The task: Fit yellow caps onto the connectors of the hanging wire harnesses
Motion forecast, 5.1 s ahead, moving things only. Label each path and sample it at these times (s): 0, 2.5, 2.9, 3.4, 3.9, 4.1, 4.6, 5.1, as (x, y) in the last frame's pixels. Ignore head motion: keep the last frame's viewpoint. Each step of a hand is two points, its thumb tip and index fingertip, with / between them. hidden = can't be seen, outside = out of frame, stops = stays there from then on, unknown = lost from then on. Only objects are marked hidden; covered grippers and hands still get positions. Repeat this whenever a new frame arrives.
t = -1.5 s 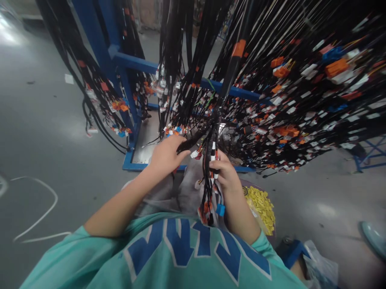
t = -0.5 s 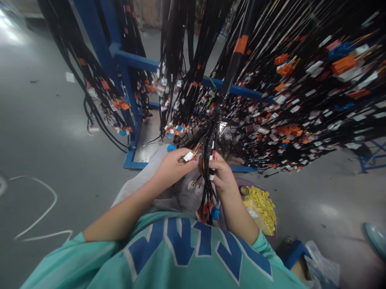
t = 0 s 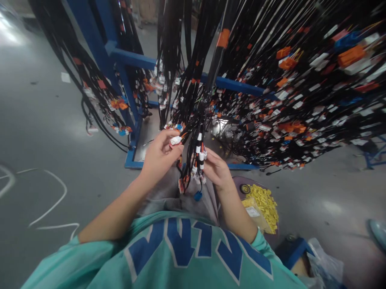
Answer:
black wire harness with orange tape: (198, 136) (225, 129) (218, 132) stops
left hand: (185, 147)/(183, 140) (224, 144)/(228, 135) (226, 150)/(229, 142) (225, 156)/(226, 152) (224, 159)/(227, 155) stops
right hand: (206, 154)/(198, 147) (254, 216)/(251, 217) (292, 229)/(290, 230) (256, 173)/(250, 170) (233, 160)/(232, 161) (230, 158)/(228, 159) (230, 158)/(229, 159) (228, 160)/(228, 163)

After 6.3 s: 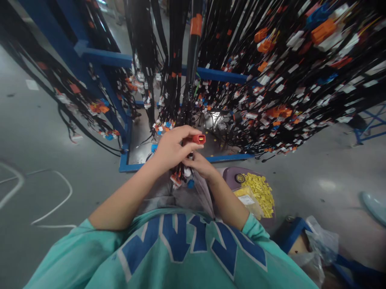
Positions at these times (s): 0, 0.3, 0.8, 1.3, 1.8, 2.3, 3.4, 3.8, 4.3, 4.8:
black wire harness with orange tape: (187, 120) (188, 130) (185, 130) (183, 131) (183, 130) (187, 128) (188, 128) (189, 127) (192, 125) (198, 123)
left hand: (201, 142)/(202, 137) (178, 150)/(179, 141) (177, 170)/(177, 166) (182, 176)/(181, 177) (184, 180)/(187, 175) (187, 172)/(193, 169) (195, 162)/(202, 170) (197, 158)/(205, 160) (199, 160)/(206, 161) (205, 155)/(213, 155)
right hand: (180, 159)/(176, 152) (184, 147)/(182, 154) (181, 147)/(180, 156) (182, 149)/(182, 155) (183, 149)/(182, 153) (193, 152)/(193, 152) (189, 154)/(191, 152) (192, 150)/(193, 149) (212, 150)/(211, 145) (269, 221)/(268, 223)

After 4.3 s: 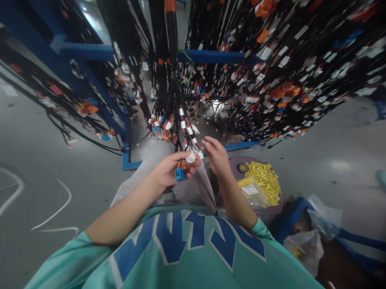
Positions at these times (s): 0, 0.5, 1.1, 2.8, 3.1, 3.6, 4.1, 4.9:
black wire harness with orange tape: (180, 118) (187, 115) (191, 117) (187, 116) (186, 117) (180, 118) stops
left hand: (192, 155)/(199, 157) (199, 150)/(208, 149) (195, 150)/(209, 149) (201, 149)/(207, 151) (202, 152)/(207, 153) (197, 154)/(204, 155) (197, 154)/(201, 156) (204, 152)/(203, 162)
right hand: (206, 143)/(206, 138) (274, 211)/(273, 213) (248, 195)/(249, 193) (256, 215)/(258, 215) (233, 187)/(234, 184) (217, 172)/(214, 167) (211, 170)/(210, 168) (209, 165)/(208, 166)

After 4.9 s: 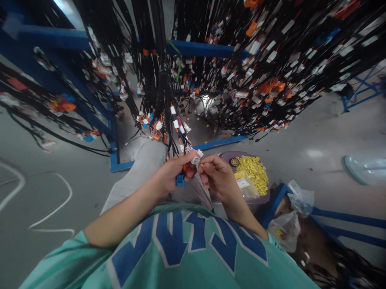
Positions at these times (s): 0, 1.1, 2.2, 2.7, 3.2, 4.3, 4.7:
black wire harness with orange tape: (172, 118) (174, 119) (173, 118) (165, 116) (159, 115) stops
left hand: (198, 151)/(198, 161) (201, 148)/(198, 163) (204, 153)/(199, 162) (183, 147)/(190, 162) (176, 141)/(175, 165) (182, 146)/(188, 168) (187, 155)/(189, 160)
right hand: (204, 164)/(203, 165) (205, 159)/(203, 163) (200, 161)/(201, 161) (202, 156)/(201, 154) (200, 163)/(193, 156) (201, 167)/(201, 165) (200, 168)/(201, 165)

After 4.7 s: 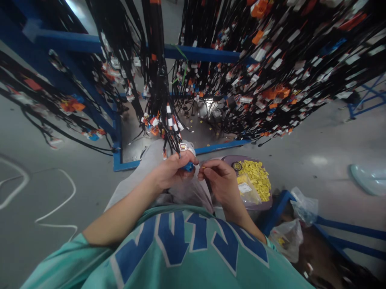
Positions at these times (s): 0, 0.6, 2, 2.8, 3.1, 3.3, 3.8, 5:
small yellow cap: (201, 169) hidden hidden (191, 167) (192, 165) (190, 167) (190, 167) hidden
left hand: (192, 158)/(193, 163) (185, 149)/(201, 145) (193, 160)/(191, 167) (186, 163)/(194, 163) (190, 153)/(188, 165) (191, 154)/(189, 166) (191, 156)/(190, 167) (200, 177)/(195, 181)
right hand: (204, 171)/(205, 168) (208, 165)/(209, 165) (195, 174)/(188, 175) (196, 174)/(192, 174) (195, 172)/(191, 172) (193, 169)/(191, 170) (193, 169)/(192, 169) (184, 136)/(188, 121)

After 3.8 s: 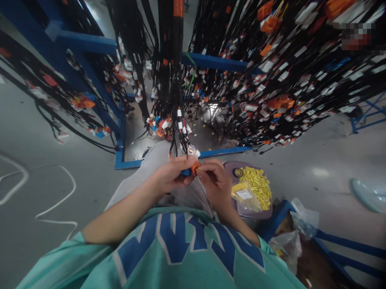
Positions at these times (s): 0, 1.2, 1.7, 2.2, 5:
black wire harness with orange tape: (178, 120) (180, 117) (201, 112) (208, 120) hidden
left hand: (199, 158)/(196, 169) (204, 179)/(200, 183) (185, 184)/(185, 169) (174, 186)/(181, 176) unknown
right hand: (199, 171)/(198, 171) (192, 138)/(196, 125) (194, 125)/(196, 121) (207, 132)/(195, 126) (149, 76)/(155, 76)

